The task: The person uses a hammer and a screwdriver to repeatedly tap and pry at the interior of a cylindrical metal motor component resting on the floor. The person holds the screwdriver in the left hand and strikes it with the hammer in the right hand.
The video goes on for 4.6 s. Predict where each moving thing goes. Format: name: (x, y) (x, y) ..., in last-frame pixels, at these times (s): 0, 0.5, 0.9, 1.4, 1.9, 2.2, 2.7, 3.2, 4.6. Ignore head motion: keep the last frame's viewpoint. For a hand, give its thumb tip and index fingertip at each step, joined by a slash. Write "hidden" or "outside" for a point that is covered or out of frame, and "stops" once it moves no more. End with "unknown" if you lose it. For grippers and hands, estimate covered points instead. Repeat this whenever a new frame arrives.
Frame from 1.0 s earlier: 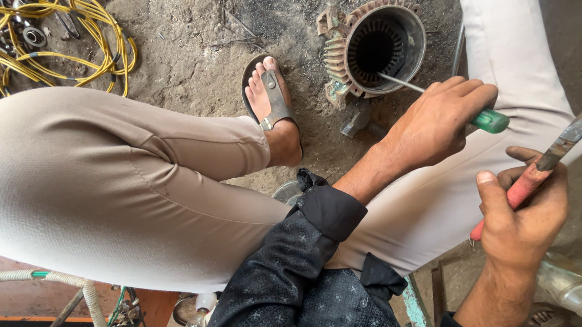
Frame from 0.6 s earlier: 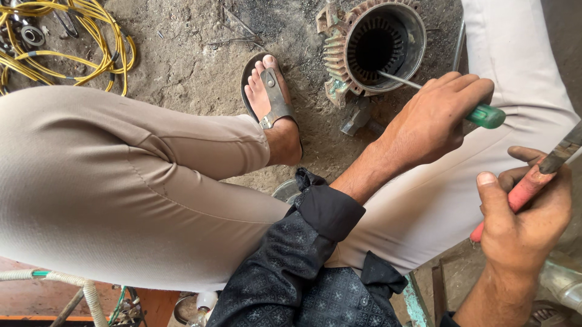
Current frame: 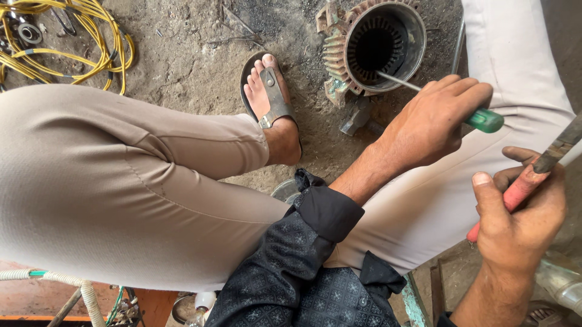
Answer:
red-handled metal striking tool: (536, 172) (536, 171) (533, 172) (539, 173) (536, 173) (560, 212) (541, 180) (548, 181) (547, 183)
left hand: (464, 120)/(480, 105) (463, 120)/(477, 104) (469, 121)/(479, 105) (463, 124)/(484, 106) (467, 124)/(477, 107) (472, 121)/(477, 106) (470, 122)/(494, 103) (466, 130)/(495, 112) (467, 128)/(495, 109)
right hand: (480, 175)/(513, 156) (479, 175)/(512, 157) (479, 178)/(511, 160) (482, 176)/(517, 156) (479, 176)/(514, 155) (503, 191)/(537, 184) (485, 173)/(521, 172) (493, 179)/(532, 178) (494, 182)/(529, 179)

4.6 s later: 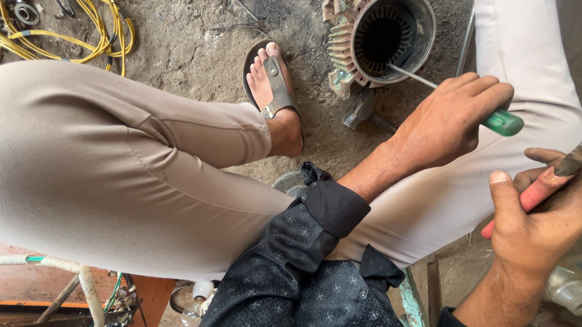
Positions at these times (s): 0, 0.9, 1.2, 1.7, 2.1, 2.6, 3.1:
green-handled screwdriver: (457, 96) (461, 97) (455, 94) (453, 94) (452, 92) (445, 92) (452, 93)
red-handled metal striking tool: (553, 178) (548, 205) (549, 188) (548, 187) (558, 223) (551, 202) (554, 198)
left hand: (473, 122)/(503, 102) (480, 122)/(515, 99) (476, 117)/(498, 101) (475, 115)/(494, 102) (475, 114)/(492, 99) (480, 115)/(485, 95) (482, 113)/(498, 95)
right hand: (499, 177)/(535, 174) (498, 186)/(522, 206) (497, 187)/(524, 196) (494, 184)/(521, 191) (528, 198)/(542, 198) (514, 189)/(530, 204) (512, 185)/(528, 205)

